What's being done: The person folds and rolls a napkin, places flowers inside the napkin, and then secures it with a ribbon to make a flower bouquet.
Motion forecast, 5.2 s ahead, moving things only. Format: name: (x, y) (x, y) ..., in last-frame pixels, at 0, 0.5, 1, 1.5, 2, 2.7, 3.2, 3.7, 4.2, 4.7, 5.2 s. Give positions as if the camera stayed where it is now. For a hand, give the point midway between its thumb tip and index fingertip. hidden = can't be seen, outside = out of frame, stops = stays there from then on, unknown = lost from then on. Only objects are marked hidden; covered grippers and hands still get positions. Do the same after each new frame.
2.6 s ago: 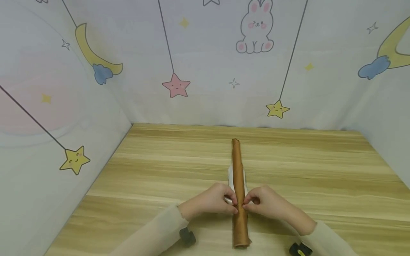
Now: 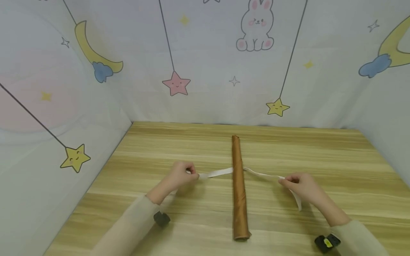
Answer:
white ribbon: (229, 171) (246, 172) (247, 171) (246, 171) (247, 170) (247, 169) (246, 164) (243, 155) stops
left hand: (193, 175) (192, 168) (193, 166) (196, 163) (207, 157) (225, 154) (234, 154) (239, 155) (238, 158) stops
right hand: (276, 182) (282, 178) (287, 175) (287, 171) (275, 160) (253, 154) (242, 153) (237, 153) (235, 156) (235, 161) (235, 162)

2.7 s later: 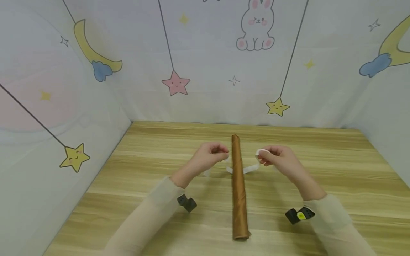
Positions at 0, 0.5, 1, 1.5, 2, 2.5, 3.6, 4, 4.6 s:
white ribbon: (247, 169) (246, 163) (243, 155) (241, 155) (243, 156) (243, 156) (243, 156) (242, 157) (243, 160)
left hand: (224, 154) (234, 154) (239, 154) (238, 158) (237, 158) stops
right hand: (253, 154) (242, 152) (237, 153) (235, 155) (235, 161) (235, 162) (234, 161) (236, 161) (239, 162)

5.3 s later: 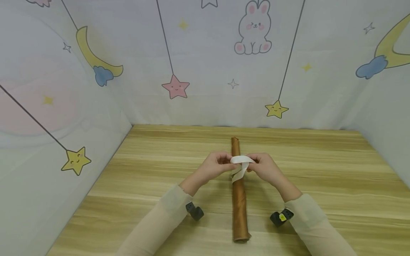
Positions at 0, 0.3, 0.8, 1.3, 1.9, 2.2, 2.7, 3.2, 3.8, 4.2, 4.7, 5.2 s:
left hand: (233, 164) (233, 164) (233, 164) (234, 164) (237, 166) (237, 166) (235, 160) (235, 160) (235, 157) (233, 155) (232, 160) (232, 164)

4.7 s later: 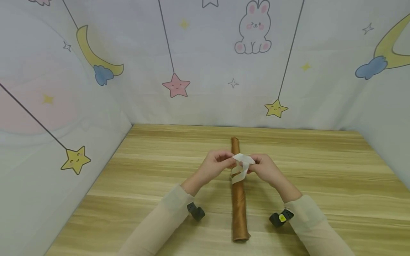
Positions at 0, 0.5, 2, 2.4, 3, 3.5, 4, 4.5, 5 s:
left hand: (232, 159) (232, 164) (233, 167) stops

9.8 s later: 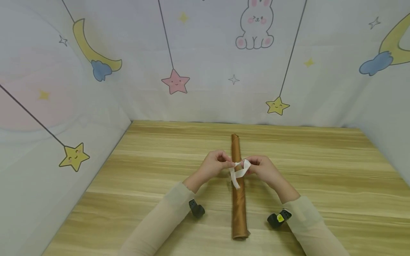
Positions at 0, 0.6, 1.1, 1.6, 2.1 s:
left hand: (228, 163) (227, 161) (224, 159) (221, 157) unknown
right hand: (238, 164) (241, 163) (245, 162) (248, 161) unknown

